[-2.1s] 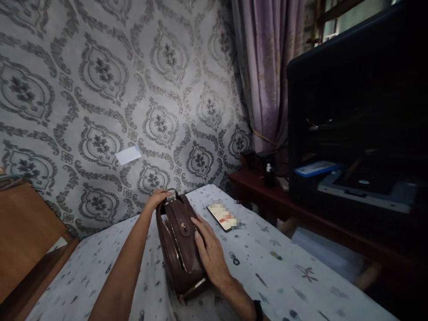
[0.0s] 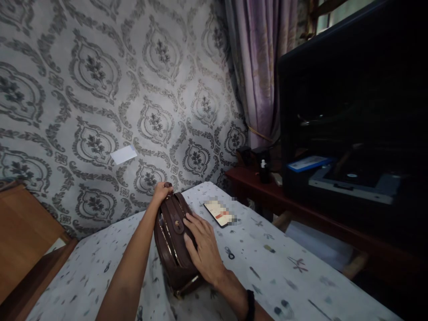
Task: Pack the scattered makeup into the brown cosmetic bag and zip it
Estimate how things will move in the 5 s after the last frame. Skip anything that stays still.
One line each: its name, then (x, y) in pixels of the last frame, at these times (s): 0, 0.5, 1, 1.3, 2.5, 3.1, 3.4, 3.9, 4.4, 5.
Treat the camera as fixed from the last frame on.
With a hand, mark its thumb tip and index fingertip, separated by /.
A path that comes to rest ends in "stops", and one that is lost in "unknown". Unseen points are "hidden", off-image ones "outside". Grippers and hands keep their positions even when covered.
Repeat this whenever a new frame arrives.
left hand: (173, 183)/(172, 184) (173, 187)/(172, 190) (174, 188)/(173, 189) (164, 193)/(164, 197) (159, 193)/(159, 193) (161, 196)/(160, 195) (173, 194)/(172, 192) (175, 189)/(173, 194) (176, 202)/(178, 196) (180, 202)/(179, 199)
right hand: (188, 235)/(182, 221) (185, 235)/(181, 222) (186, 235)/(182, 220) (186, 235)/(182, 220) (186, 234)/(182, 220) (186, 235)/(182, 220) (187, 235)/(182, 220) (187, 236)/(182, 220) (182, 241)/(177, 229) (198, 230)/(193, 218)

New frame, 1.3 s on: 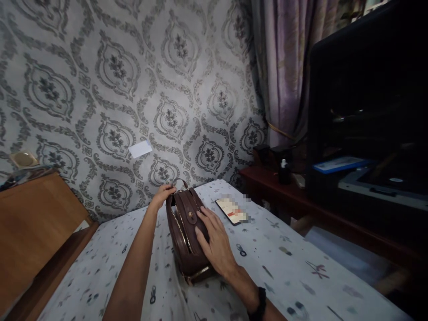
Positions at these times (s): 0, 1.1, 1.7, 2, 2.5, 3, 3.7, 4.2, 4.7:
left hand: (177, 188)/(176, 191) (172, 187)/(172, 188) (174, 190)/(173, 189) (186, 189)/(185, 187) (188, 184)/(186, 189) (189, 197)/(191, 191) (193, 197)/(192, 194) (188, 190)/(189, 189) (187, 187)/(190, 188)
right hand: (199, 227)/(195, 213) (199, 227)/(195, 213) (199, 228)/(195, 214) (199, 228)/(195, 213) (199, 229)/(195, 214) (195, 233)/(191, 221) (210, 224)/(206, 213) (203, 228)/(202, 213) (203, 229)/(200, 216)

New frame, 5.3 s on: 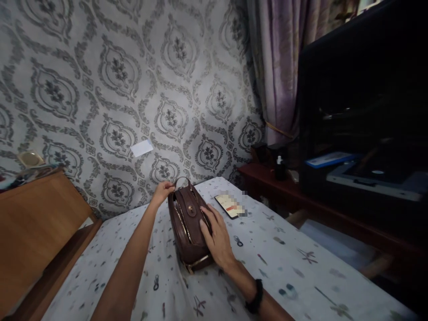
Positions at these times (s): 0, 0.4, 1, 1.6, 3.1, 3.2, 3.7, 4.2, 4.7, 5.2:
left hand: (176, 186)/(175, 187) (178, 184)/(176, 184) (174, 189)/(172, 192) (175, 194)/(175, 193) (175, 193)/(176, 194) (173, 191)/(174, 192) (173, 197)/(176, 196) (173, 195)/(176, 194) (188, 190)/(193, 189) (193, 197)/(192, 191)
right hand: (203, 220)/(200, 207) (203, 221)/(200, 208) (202, 220)/(200, 207) (202, 221)/(200, 208) (203, 222)/(200, 209) (203, 223)/(200, 209) (202, 222)/(200, 208) (203, 222)/(200, 208) (203, 223)/(200, 209) (200, 228)/(194, 217)

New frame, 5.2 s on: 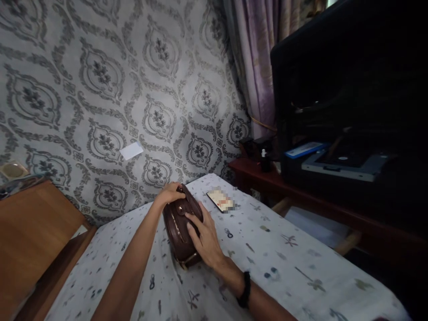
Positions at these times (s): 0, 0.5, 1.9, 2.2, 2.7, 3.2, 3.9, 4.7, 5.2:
left hand: (184, 196)/(183, 190) (179, 192)/(182, 190) (182, 194)/(186, 197) (183, 194)/(185, 194) (164, 200)/(167, 198) (168, 198)/(169, 199) (168, 198)/(168, 199) (166, 198)/(164, 204) (170, 205)/(167, 209)
right hand: (190, 224)/(185, 215) (195, 220)/(191, 206) (194, 219)/(189, 206) (194, 219)/(189, 205) (193, 220)/(189, 207) (192, 221)/(188, 207) (180, 237)/(180, 218) (182, 234)/(181, 218) (182, 234)/(182, 217)

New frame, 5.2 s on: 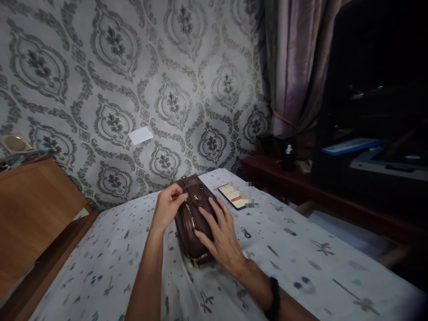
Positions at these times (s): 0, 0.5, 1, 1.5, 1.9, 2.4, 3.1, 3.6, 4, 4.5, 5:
left hand: (187, 194)/(182, 198) (186, 189)/(185, 195) (185, 192)/(185, 197) (184, 193)/(185, 195) (219, 233)/(216, 218) (212, 233)/(217, 225) (208, 232)/(215, 225) (209, 234)/(216, 227) (211, 234)/(217, 226) (213, 236)/(218, 229) (183, 206)/(182, 198)
right hand: (198, 228)/(199, 209) (215, 203)/(210, 194) (200, 183)/(199, 186) (203, 183)/(205, 189) (206, 184)/(208, 190) (206, 187)/(209, 193) (207, 185)/(209, 192) (206, 190)/(209, 197) (209, 196)/(211, 204) (213, 201)/(213, 209) (215, 202)/(213, 211)

